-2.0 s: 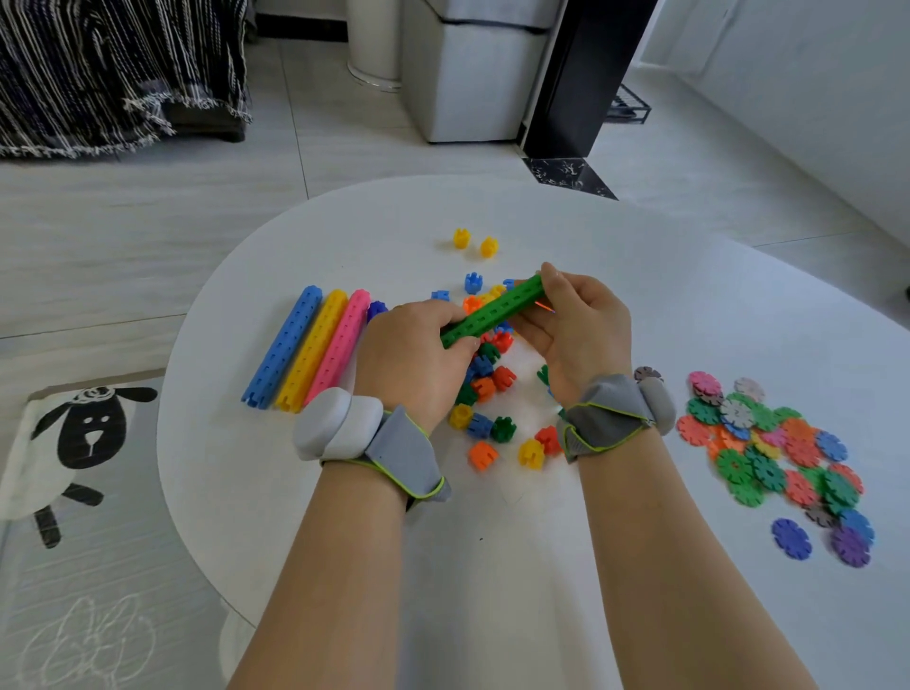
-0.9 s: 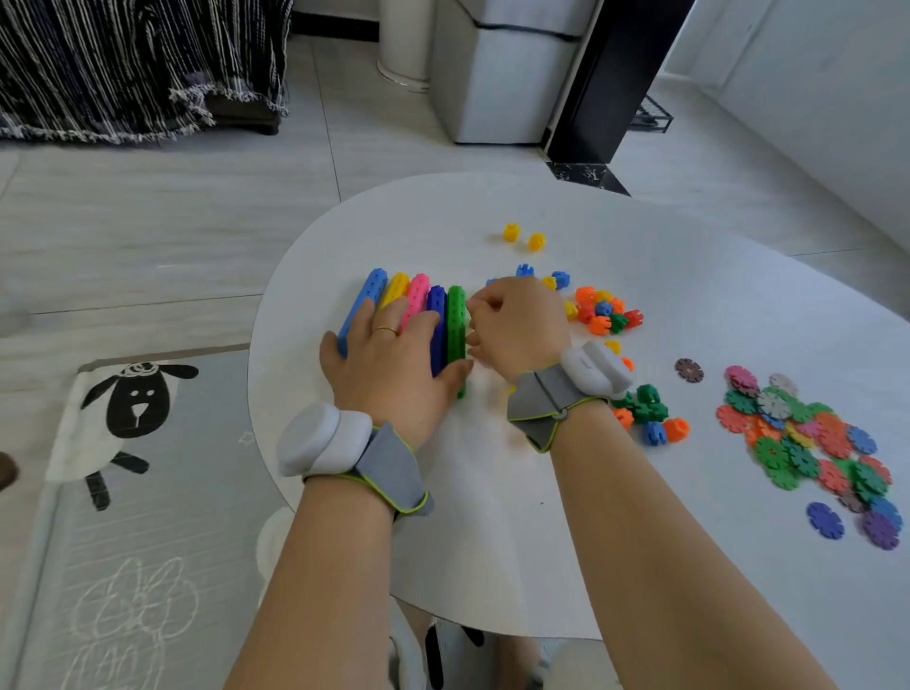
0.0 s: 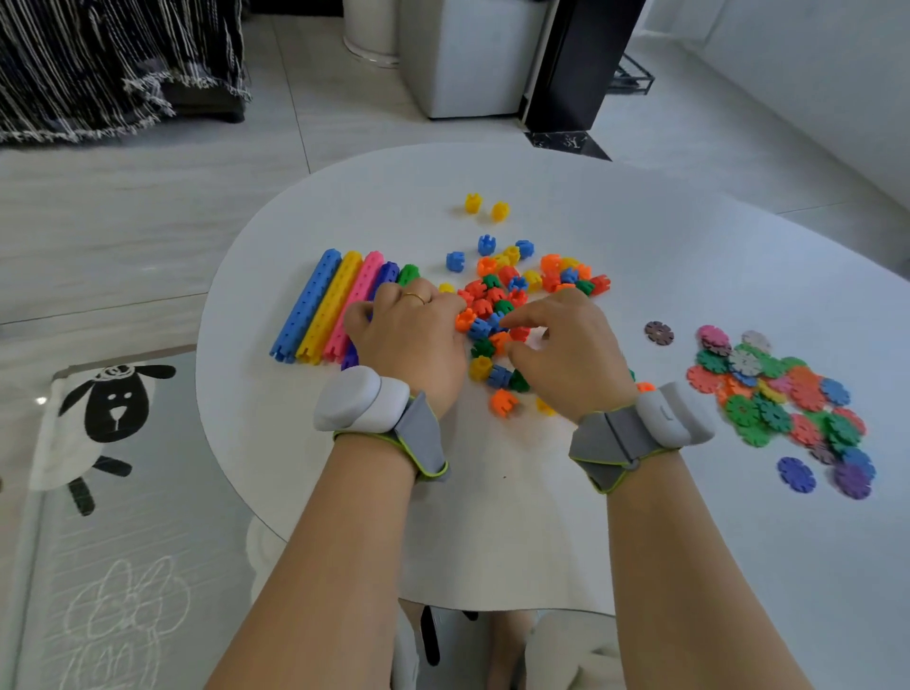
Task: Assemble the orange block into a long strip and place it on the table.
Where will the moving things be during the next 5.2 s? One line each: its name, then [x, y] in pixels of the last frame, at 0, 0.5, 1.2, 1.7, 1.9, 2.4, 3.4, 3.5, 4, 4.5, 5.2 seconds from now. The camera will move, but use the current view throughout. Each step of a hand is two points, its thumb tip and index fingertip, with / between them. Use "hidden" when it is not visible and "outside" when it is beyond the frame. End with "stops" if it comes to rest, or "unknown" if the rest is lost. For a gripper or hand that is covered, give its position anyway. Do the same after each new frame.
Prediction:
orange block strip: hidden hidden [527, 314] [515, 313] [491, 327] [499, 350] [567, 365] [571, 363] [591, 375] [577, 364] [577, 370]
left hand: [451, 320]/[464, 291] [471, 302]/[475, 266] [523, 319]/[534, 275] [512, 321]/[526, 290] [492, 337]/[502, 306] [497, 360]/[508, 324] [558, 378]/[574, 350] [563, 375]/[578, 346] [582, 383]/[603, 353] [577, 374]/[582, 342] [572, 378]/[585, 351]
right hand: [512, 340]/[497, 318] [526, 312]/[523, 291] [544, 303]/[543, 293] [539, 306]/[509, 300] [532, 343]/[517, 332] [516, 369]/[510, 360] [596, 353]/[586, 350] [601, 353]/[591, 353] [621, 370]/[603, 363] [631, 379]/[634, 350] [628, 351]/[632, 359]

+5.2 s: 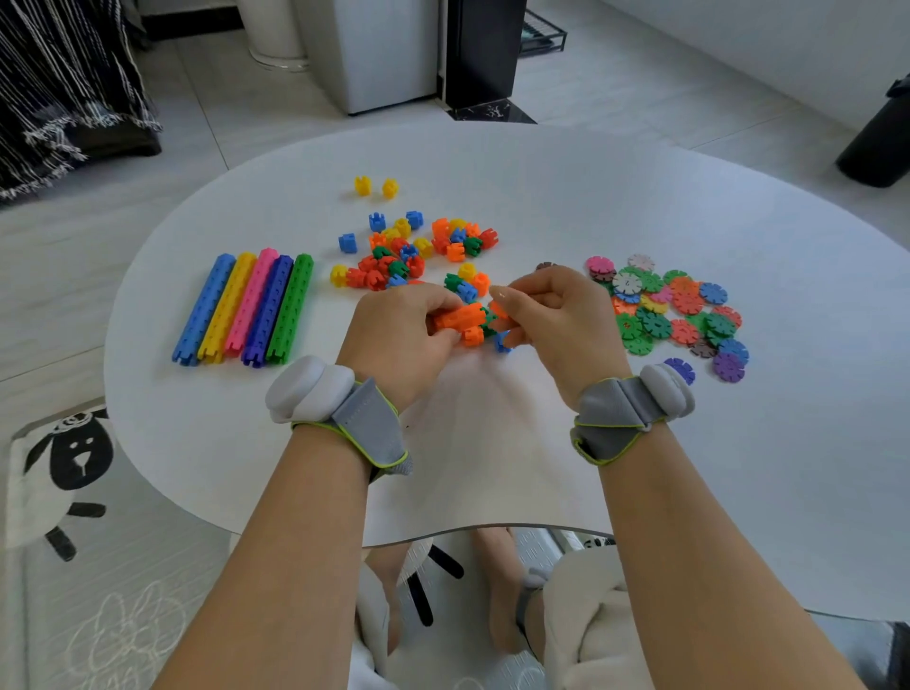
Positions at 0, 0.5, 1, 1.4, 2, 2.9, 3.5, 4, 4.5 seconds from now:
orange block strip: [459, 317] [467, 324] [465, 322] [432, 315] [424, 314] [433, 307] [423, 279] [421, 275] [414, 271]
left hand: [454, 325]/[464, 299] [454, 333]/[467, 305] [458, 330]/[465, 298] [433, 326]/[434, 296] [424, 323]/[427, 296] [433, 316]/[435, 294] [414, 287]/[418, 259] [416, 282]/[419, 258] [407, 278]/[413, 253]
right hand: [498, 290]/[503, 297] [489, 293]/[487, 305] [482, 292]/[490, 307] [493, 289]/[485, 308] [474, 302]/[475, 295] [460, 281]/[454, 289] [503, 265]/[492, 257] [484, 275]/[472, 262] [481, 253]/[464, 239]

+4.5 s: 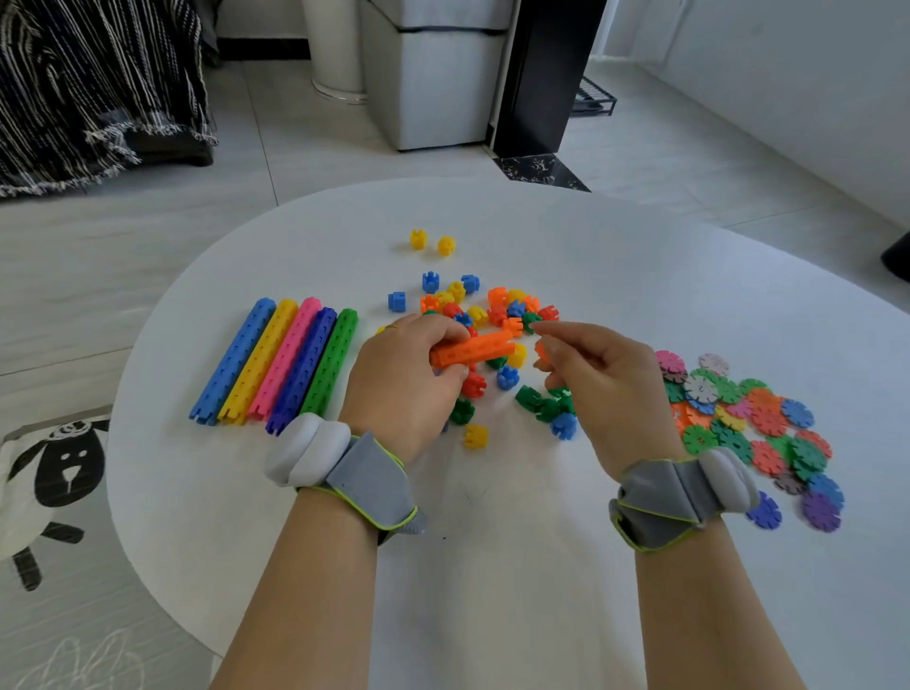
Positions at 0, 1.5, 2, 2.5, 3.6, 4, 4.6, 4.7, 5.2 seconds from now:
orange block strip: [471, 350] [438, 340] [450, 340] [460, 345] [450, 328] [460, 316] [459, 322] [458, 324] [453, 329]
left hand: [462, 357]/[471, 330] [435, 342]/[441, 313] [446, 344]/[456, 320] [460, 345]/[467, 322] [454, 335]/[461, 320] [465, 318]/[471, 302] [464, 322]/[470, 307] [463, 325]/[470, 313] [457, 334]/[461, 316]
right hand: [549, 342]/[533, 324] [511, 324]/[511, 317] [492, 318]/[472, 311] [497, 320]/[489, 322] [532, 299]/[518, 300] [529, 283]/[537, 282] [496, 313]/[507, 322] [499, 311]/[504, 320] [493, 340]/[491, 332]

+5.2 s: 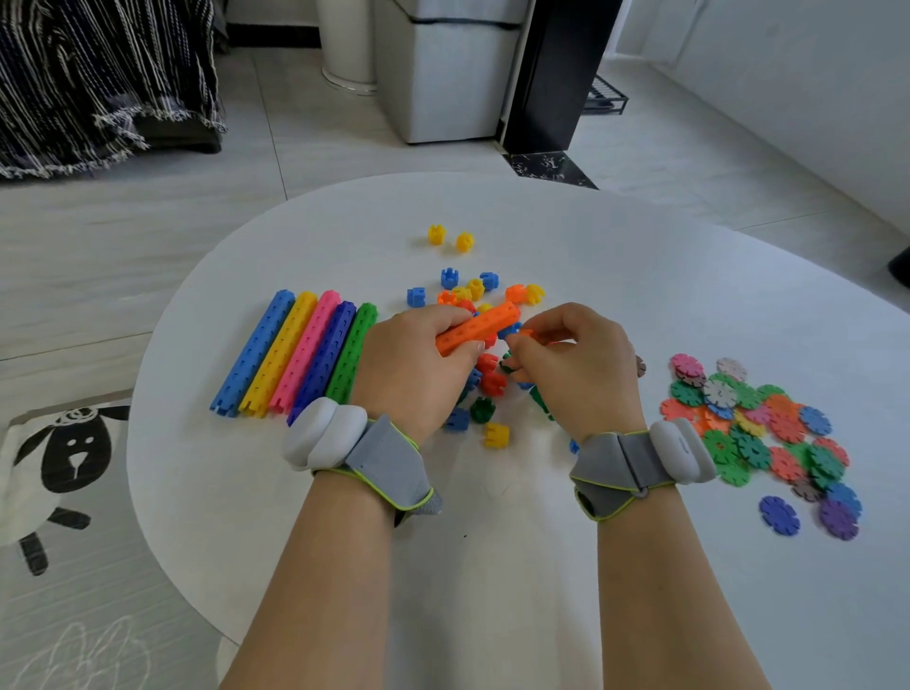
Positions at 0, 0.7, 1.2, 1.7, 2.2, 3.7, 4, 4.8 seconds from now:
orange block strip: [476, 327] [479, 331] [485, 335] [487, 339] [462, 306] [463, 325] [461, 323] [390, 310]
left hand: [481, 332]/[484, 314] [481, 335]/[482, 314] [484, 340]/[485, 315] [486, 342]/[489, 316] [457, 312]/[465, 290] [459, 327]/[467, 298] [461, 325]/[467, 300] [380, 316]/[385, 293]
right hand: [515, 339]/[514, 331] [507, 344]/[499, 338] [539, 320]/[536, 306] [536, 318]/[523, 309] [545, 288]/[527, 274] [514, 296]/[507, 285] [508, 296]/[502, 286] [448, 296]/[444, 278]

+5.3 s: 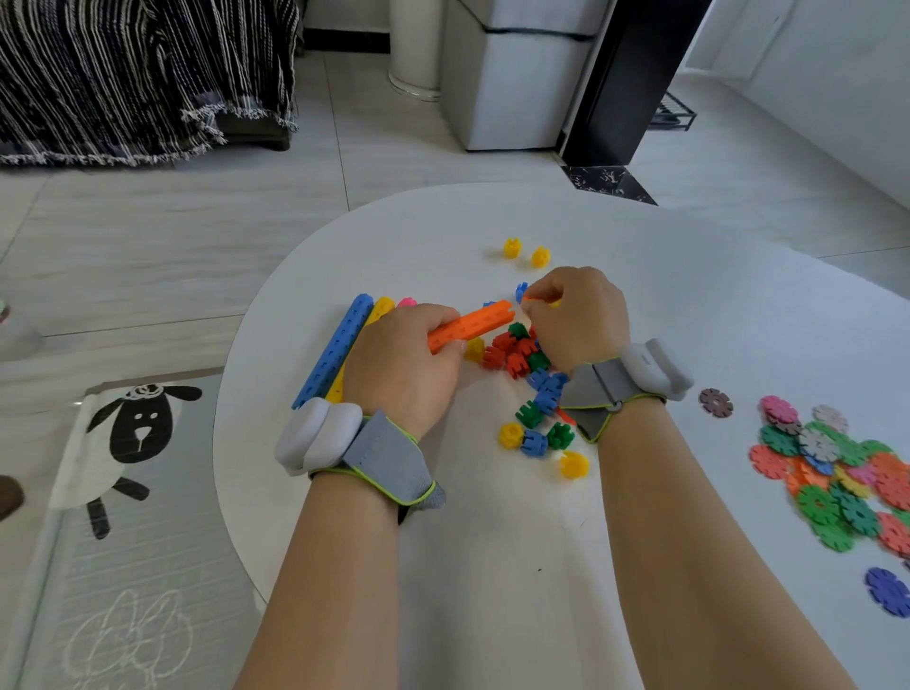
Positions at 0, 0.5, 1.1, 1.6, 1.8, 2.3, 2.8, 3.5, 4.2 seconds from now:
orange block strip: [466, 326] [475, 328] [474, 324] [509, 335] [512, 337] [513, 341] [515, 345] [489, 373] [459, 391]
left hand: [460, 330]/[468, 317] [463, 328]/[473, 312] [468, 328]/[475, 305] [489, 340]/[500, 315] [493, 342]/[502, 317] [498, 348]/[506, 315] [502, 348]/[509, 317] [467, 357]/[488, 327] [447, 374]/[456, 360]
right hand: [536, 296]/[522, 296] [527, 302]/[520, 287] [541, 287]/[542, 298] [563, 314]/[560, 311] [567, 315]/[562, 312] [567, 315]/[560, 301] [566, 323]/[559, 306] [507, 374]/[511, 361] [512, 390]/[495, 392]

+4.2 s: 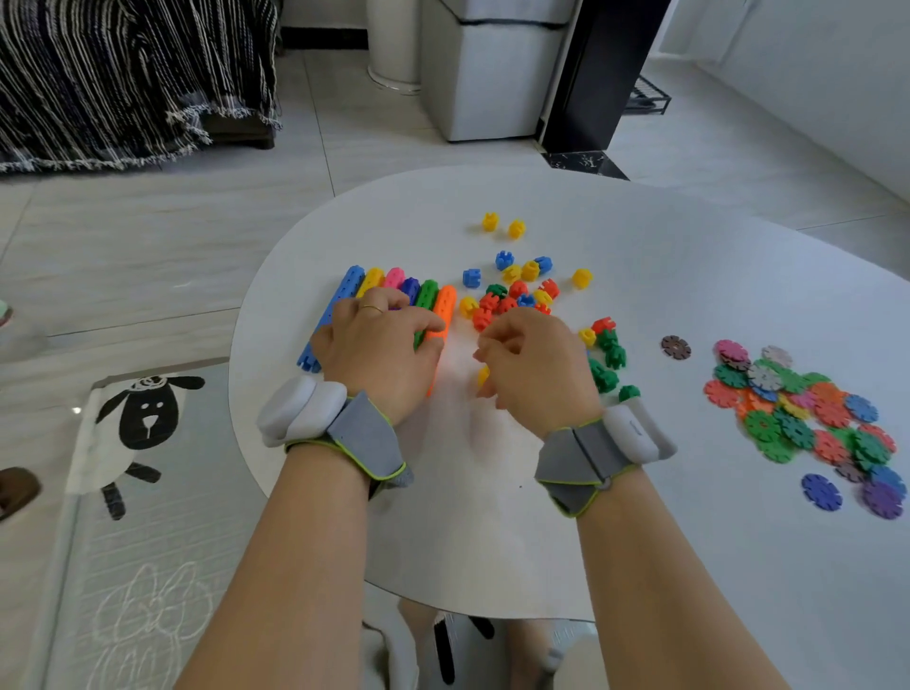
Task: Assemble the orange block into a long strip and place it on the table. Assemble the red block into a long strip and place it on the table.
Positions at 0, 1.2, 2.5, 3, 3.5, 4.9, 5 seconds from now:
red block strip: hidden hidden [520, 315] [534, 316] [534, 328] [547, 342] [546, 342]
left hand: [434, 329]/[441, 318] [481, 319]/[492, 293] [521, 313]/[527, 273] [524, 326]/[539, 282] [534, 334]/[549, 303] [541, 351]/[551, 321] [543, 349]/[552, 321]
right hand: [491, 339]/[476, 341] [562, 324]/[546, 313] [557, 307]/[548, 289] [550, 314]/[542, 302] [576, 325]/[549, 308] [569, 345]/[556, 318] [568, 346]/[554, 317]

